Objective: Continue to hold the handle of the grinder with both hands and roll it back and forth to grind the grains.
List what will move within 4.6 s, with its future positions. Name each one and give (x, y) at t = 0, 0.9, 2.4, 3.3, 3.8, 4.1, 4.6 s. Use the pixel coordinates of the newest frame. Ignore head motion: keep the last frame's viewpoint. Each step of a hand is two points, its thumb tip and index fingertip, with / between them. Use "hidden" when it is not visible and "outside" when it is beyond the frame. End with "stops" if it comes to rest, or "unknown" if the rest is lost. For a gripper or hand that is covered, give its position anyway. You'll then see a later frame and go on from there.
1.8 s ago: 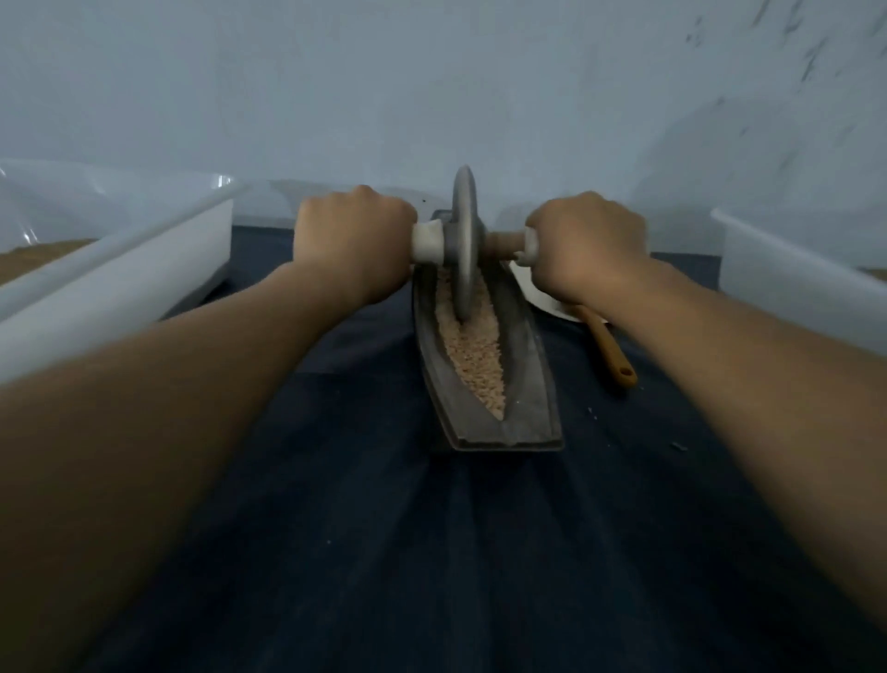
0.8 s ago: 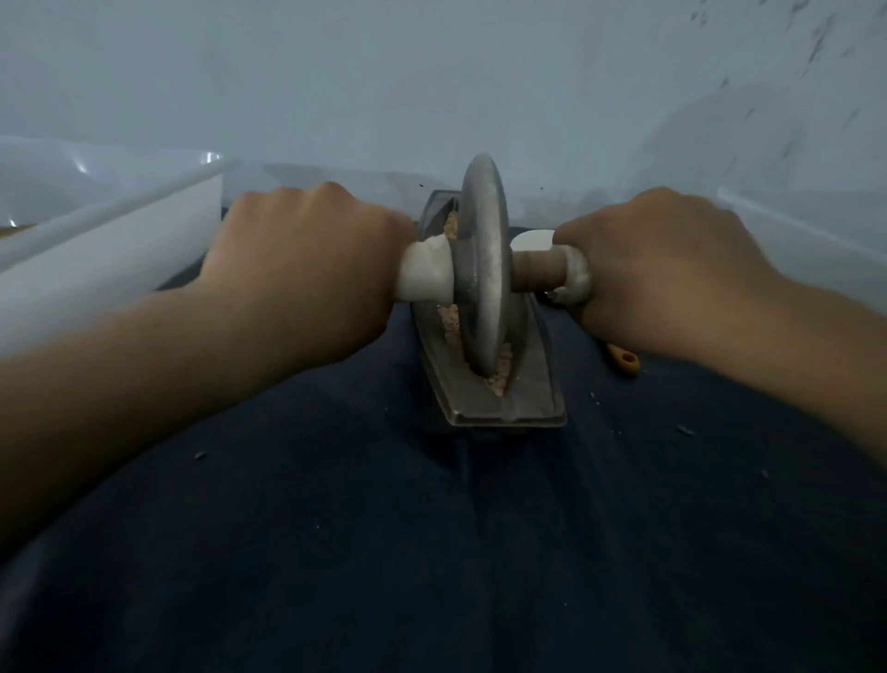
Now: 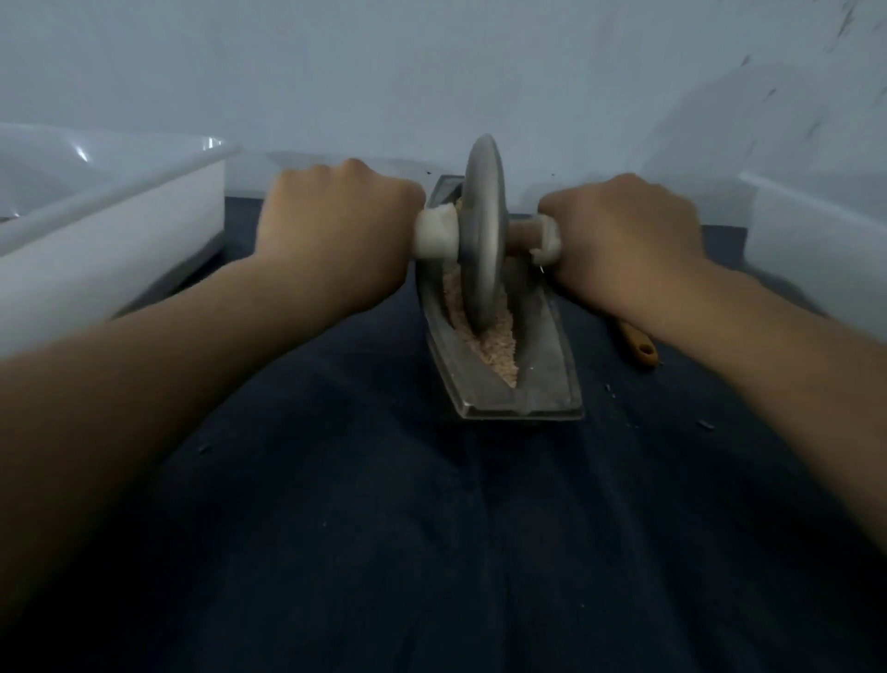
metal grinding wheel with two handles: (482, 233) (460, 211) (492, 259) (479, 218) (498, 256) (479, 210) (485, 214)
left hand: (379, 231)/(387, 223) (387, 221)/(390, 218) (364, 260)/(368, 249) (386, 212)/(389, 211) (365, 254)/(377, 250) (394, 205)/(399, 200) (383, 205)/(390, 208)
right hand: (557, 246)/(569, 249) (544, 217)/(536, 220) (607, 286)/(602, 258) (550, 233)/(558, 233) (597, 291)/(603, 283) (552, 239)/(552, 234) (550, 224)/(555, 220)

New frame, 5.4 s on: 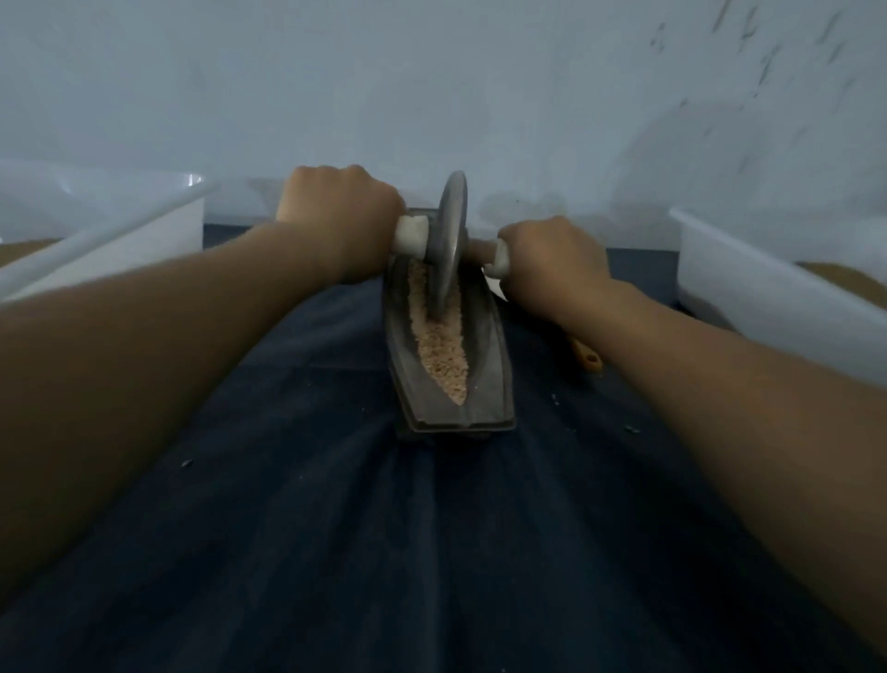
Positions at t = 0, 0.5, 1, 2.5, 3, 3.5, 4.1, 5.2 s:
metal grinding wheel with two handles: (448, 243) (433, 246) (456, 280) (432, 230) (439, 253) (450, 289) stops
left hand: (371, 230)/(378, 225) (359, 252)/(362, 249) (341, 282)/(352, 275) (355, 233)/(363, 228) (357, 253)/(359, 250) (351, 282)/(354, 278) (355, 289)/(348, 286) (351, 297)/(354, 291)
right hand: (508, 271)/(506, 266) (511, 254)/(505, 245) (539, 309)/(518, 298) (501, 246)/(501, 246) (515, 272)/(517, 273) (534, 306)/(537, 302) (517, 293)/(532, 291) (541, 298)/(539, 290)

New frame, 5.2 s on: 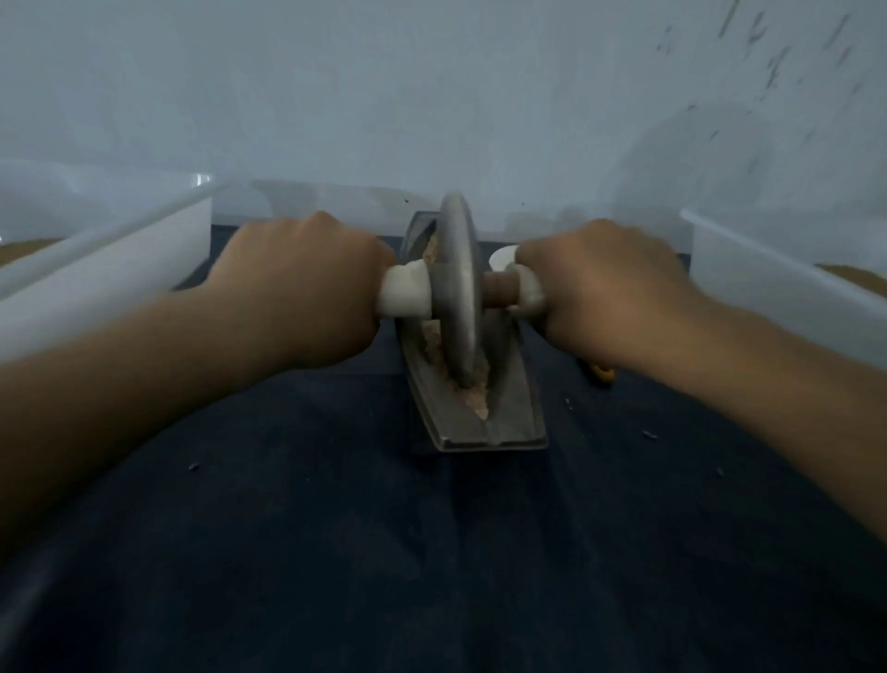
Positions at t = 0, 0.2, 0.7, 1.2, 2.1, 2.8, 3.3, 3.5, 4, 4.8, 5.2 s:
metal grinding wheel with two handles: (457, 289) (459, 283) (481, 295) (444, 277) (463, 285) (444, 253) (471, 295) (446, 242) (460, 267) (438, 237) (460, 278)
left hand: (361, 297)/(364, 291) (361, 283)/(366, 279) (349, 296)/(359, 286) (365, 280)/(365, 276) (357, 275)/(364, 269) (369, 253)/(373, 251) (353, 290)/(365, 282) (376, 249)/(379, 242) (363, 261)/(372, 256) (375, 254)/(377, 248) (359, 277)/(372, 272)
right hand: (553, 299)/(551, 291) (545, 300)/(553, 292) (565, 330)/(574, 312) (545, 285)/(531, 275) (560, 296)/(552, 289) (513, 264)/(507, 265) (556, 304)/(550, 288) (512, 247)/(504, 245) (535, 281)/(536, 273) (530, 237)/(509, 233) (544, 290)/(542, 283)

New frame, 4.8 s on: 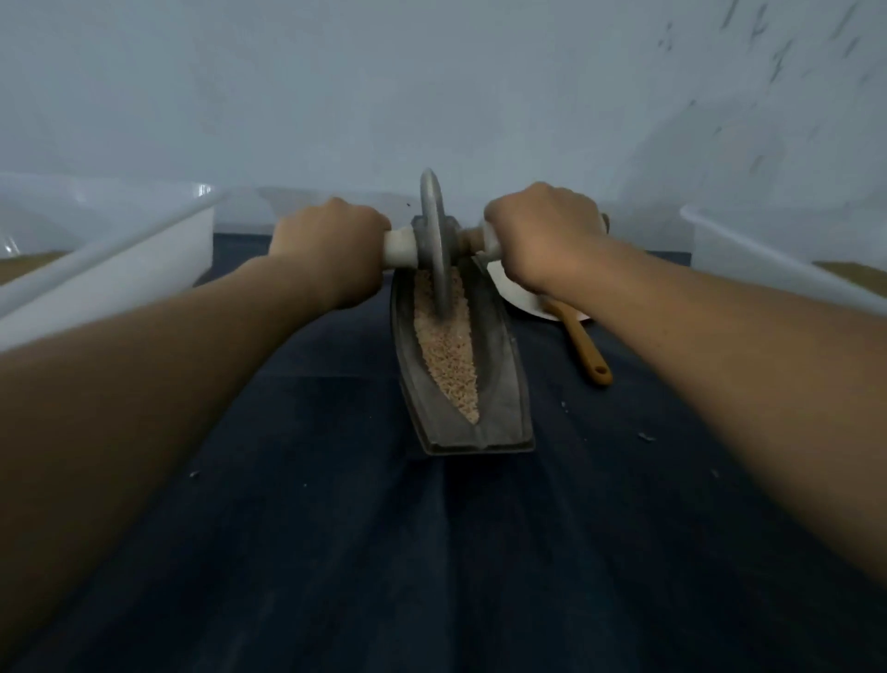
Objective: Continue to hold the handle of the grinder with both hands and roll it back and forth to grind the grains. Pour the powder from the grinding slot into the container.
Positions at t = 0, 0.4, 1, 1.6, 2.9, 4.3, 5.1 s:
metal grinding wheel with two handles: (435, 243) (457, 283) (454, 283) (461, 296) (425, 249) (300, 269) (298, 267)
left hand: (373, 260)/(375, 254) (356, 284)/(369, 279) (358, 285)/(368, 280) (347, 298)/(362, 292) (372, 273)/(369, 273) (290, 317)/(256, 319) (296, 317)/(257, 256)
right hand: (527, 241)/(506, 237) (541, 293)/(539, 286) (532, 291)/(531, 282) (557, 317)/(553, 298) (525, 263)/(521, 166) (562, 325)/(579, 309) (562, 325)/(581, 310)

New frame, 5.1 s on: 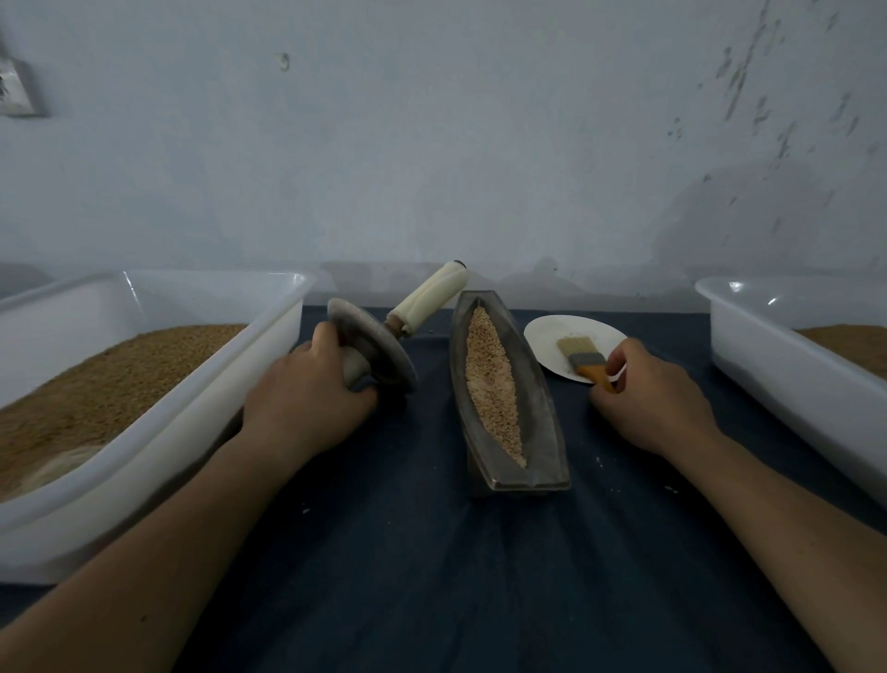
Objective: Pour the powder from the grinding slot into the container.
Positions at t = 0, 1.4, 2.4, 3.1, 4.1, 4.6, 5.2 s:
boat-shaped metal grinding trough: (499, 389) (485, 389) (539, 329) (67, 278) (25, 307) outside outside
brush with orange handle: (593, 370) (603, 371) (634, 340) (14, 3) outside outside outside
left hand: (372, 383)/(343, 334) (479, 418)/(480, 412) (513, 329)/(556, 356) outside/(38, 222) outside outside outside
right hand: (595, 387)/(611, 373) (600, 385)/(615, 373) (621, 361)/(633, 357) (202, 67)/(211, 98) outside outside outside

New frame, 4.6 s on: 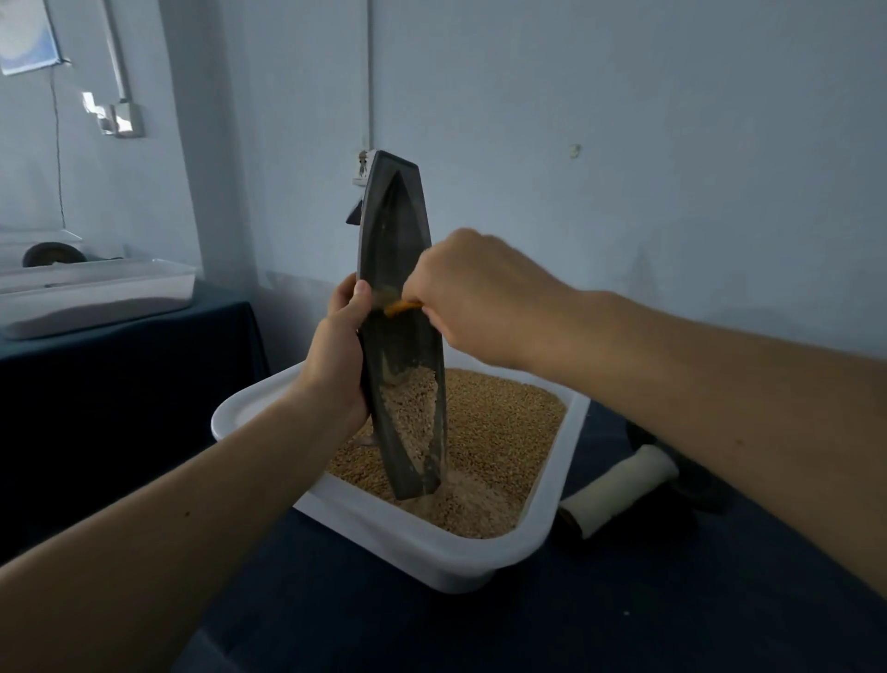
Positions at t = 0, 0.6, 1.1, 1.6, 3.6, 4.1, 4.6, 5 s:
boat-shaped metal grinding trough: (402, 330) (392, 302) (395, 286) (396, 269) (397, 261) (660, 452) outside outside
brush with orange handle: (398, 307) (422, 329) (441, 360) (443, 395) (458, 411) outside outside outside
left hand: (366, 287)/(384, 280) (363, 273)/(363, 253) (367, 268)/(364, 243) (366, 271)/(361, 237) (364, 279)/(353, 234) unknown
right hand: (428, 308)/(416, 318) (454, 331)/(429, 337) (503, 362)/(472, 374) (505, 388)/(464, 404) (538, 392)/(497, 395) outside outside outside

